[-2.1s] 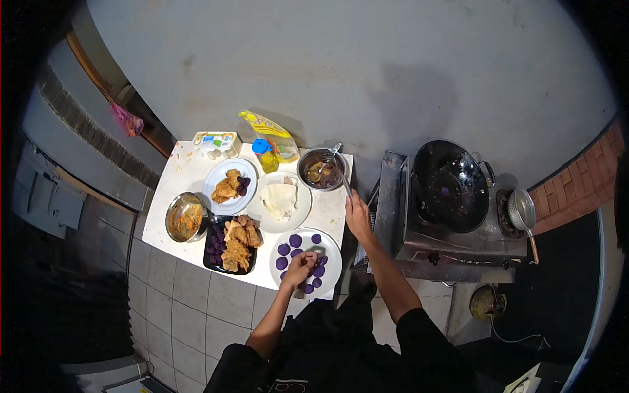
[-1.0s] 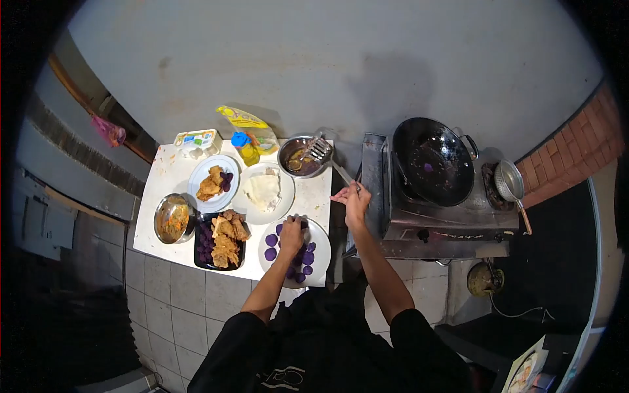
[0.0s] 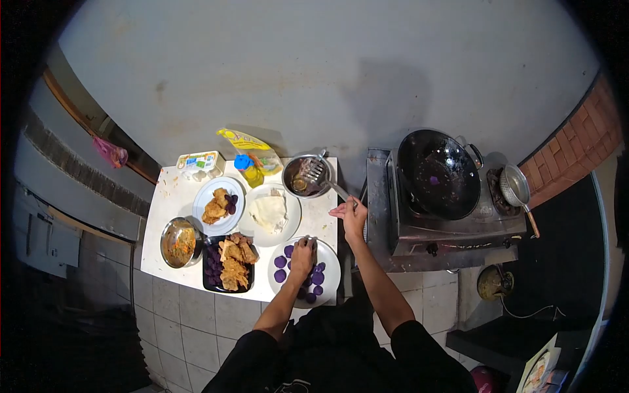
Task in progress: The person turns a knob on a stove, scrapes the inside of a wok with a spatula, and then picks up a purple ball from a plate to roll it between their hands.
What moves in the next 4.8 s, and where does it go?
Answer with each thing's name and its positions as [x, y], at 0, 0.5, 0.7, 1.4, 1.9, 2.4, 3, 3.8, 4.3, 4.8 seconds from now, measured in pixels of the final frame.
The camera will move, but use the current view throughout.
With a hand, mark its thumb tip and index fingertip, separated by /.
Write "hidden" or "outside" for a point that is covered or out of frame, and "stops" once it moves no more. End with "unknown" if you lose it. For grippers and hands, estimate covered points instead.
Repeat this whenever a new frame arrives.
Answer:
slotted metal spatula: [322, 177] [319, 175] [321, 166] [474, 187] [476, 173] [460, 178] [465, 178] [464, 177] [449, 172] [475, 178]
left hand: [313, 249]/[313, 239] [310, 245]/[312, 242] [311, 253]/[309, 245] [317, 254]/[316, 249] [372, 223]/[365, 218] [407, 179]/[398, 171] [412, 180]/[404, 169] [408, 180]/[398, 174] stops
right hand: [349, 197]/[344, 195] [350, 194]/[342, 199] [358, 190]/[350, 196] [504, 201]/[494, 202] [487, 156]/[487, 165] [481, 165]/[479, 177] [484, 165]/[483, 175] [491, 170]/[485, 178] [474, 164]/[468, 174] [496, 171]/[491, 180]

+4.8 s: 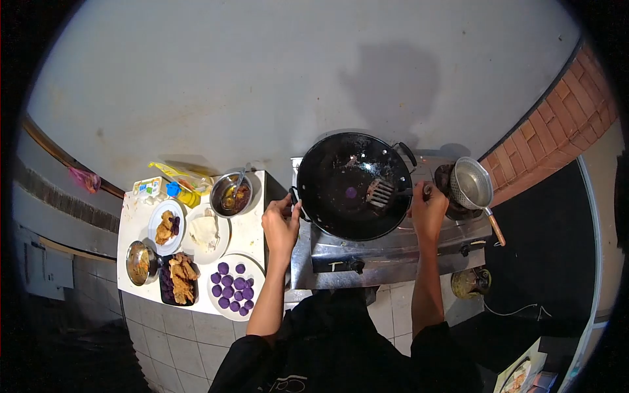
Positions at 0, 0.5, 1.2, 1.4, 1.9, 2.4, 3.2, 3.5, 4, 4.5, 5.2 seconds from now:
slotted metal spatula: [389, 193] [372, 192] [373, 185] [386, 191] [362, 190] [346, 181] [373, 188] [386, 192] [369, 188] [363, 186] [358, 184]
purple dough ball: [351, 193] [343, 192] [342, 191] [342, 191] [331, 190] [321, 189] [341, 192] stops
right hand: [419, 181]/[415, 191] [403, 179]/[398, 192] [404, 176]/[400, 181] [411, 181]/[409, 187] [395, 180]/[388, 187] [375, 174]/[371, 183] [408, 182]/[402, 187] [418, 192]/[411, 193] [398, 189]/[394, 189] [389, 183]/[385, 185] [382, 179]/[378, 181]

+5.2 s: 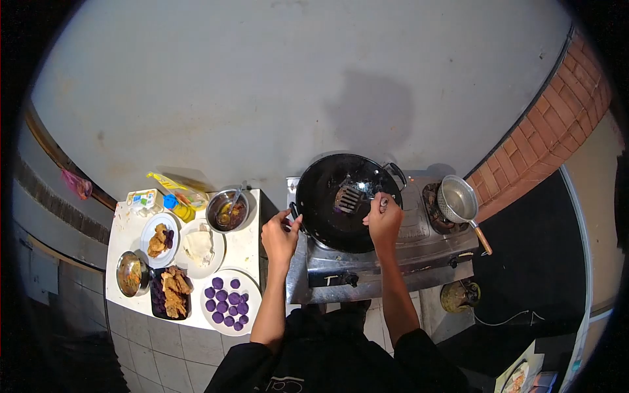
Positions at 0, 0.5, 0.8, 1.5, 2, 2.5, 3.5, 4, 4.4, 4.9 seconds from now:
slotted metal spatula: [355, 199] [364, 205] [361, 209] [360, 211] [370, 210] [379, 204] [369, 208] [378, 203] stops
right hand: [376, 194]/[373, 197] [385, 201]/[383, 203] [393, 203]/[387, 208] [394, 205]/[386, 211] [406, 203]/[398, 214] [406, 201]/[400, 205] [405, 205]/[395, 214] [402, 212]/[400, 208] [398, 209]/[396, 207] [395, 201]/[393, 204]

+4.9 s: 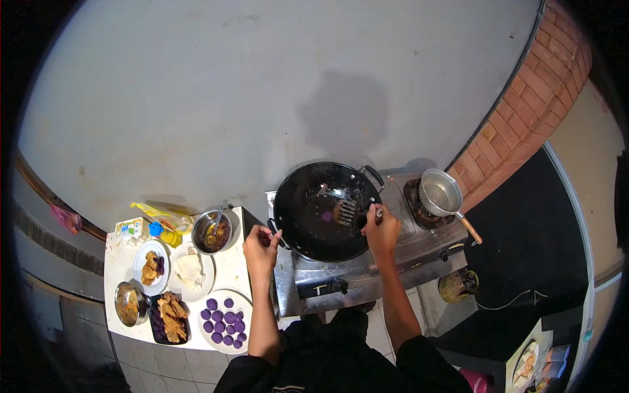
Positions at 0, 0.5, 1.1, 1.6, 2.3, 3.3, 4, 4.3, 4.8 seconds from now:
slotted metal spatula: [353, 213] [350, 213] [354, 213] [354, 213] [352, 214] [330, 210] [327, 220] [344, 217] [338, 226]
purple dough ball: [326, 216] [326, 216] [326, 216] [326, 216] [326, 216] [309, 223] [316, 221] [318, 220] hidden
right hand: [371, 206]/[370, 208] [369, 209]/[372, 210] [373, 211]/[376, 210] [372, 213]/[373, 213] [371, 214]/[372, 215] [348, 214]/[351, 210] [351, 215]/[352, 219] [374, 211]/[374, 213] [374, 220]/[372, 227]

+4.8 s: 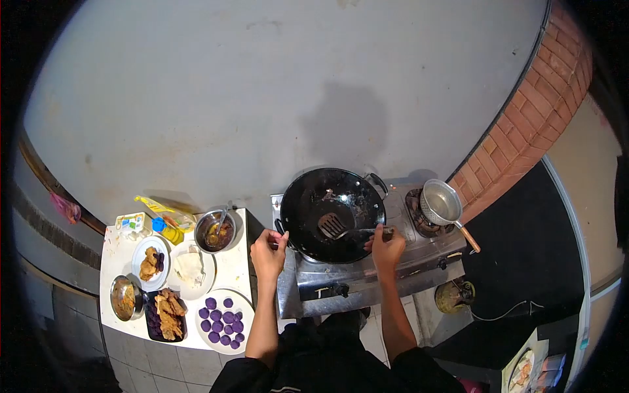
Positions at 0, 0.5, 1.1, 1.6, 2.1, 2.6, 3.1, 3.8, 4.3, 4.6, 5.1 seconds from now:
slotted metal spatula: [344, 229] [340, 224] [340, 223] [358, 196] [367, 204] [366, 199] [366, 205] [343, 225] [355, 219] stops
right hand: [379, 224]/[376, 231] [369, 220]/[367, 225] [368, 222]/[368, 226] [376, 218]/[378, 209] [376, 229]/[377, 218] [380, 231]/[383, 221] [380, 235]/[382, 225] [378, 227]/[375, 228] [376, 227]/[376, 223] stops

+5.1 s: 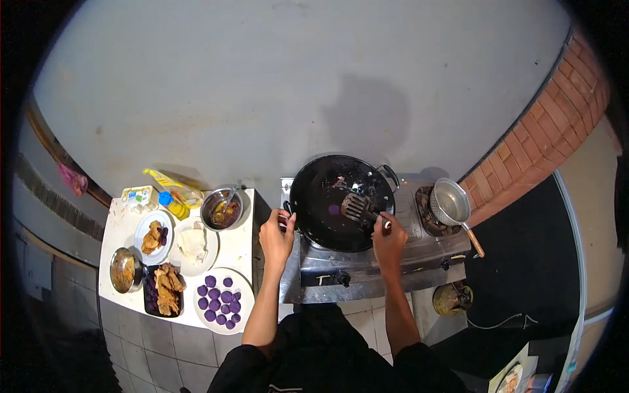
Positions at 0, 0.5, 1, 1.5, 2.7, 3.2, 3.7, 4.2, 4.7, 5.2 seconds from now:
slotted metal spatula: [362, 210] [362, 205] [368, 204] [378, 203] [358, 198] [351, 199] [351, 210] [368, 202] [369, 201] [367, 206]
right hand: [379, 218]/[381, 216] [382, 210]/[382, 207] [384, 213]/[385, 210] [392, 215]/[394, 209] [370, 206]/[373, 201] [367, 211]/[370, 204] [379, 210]/[376, 213] [392, 206]/[390, 206] stops

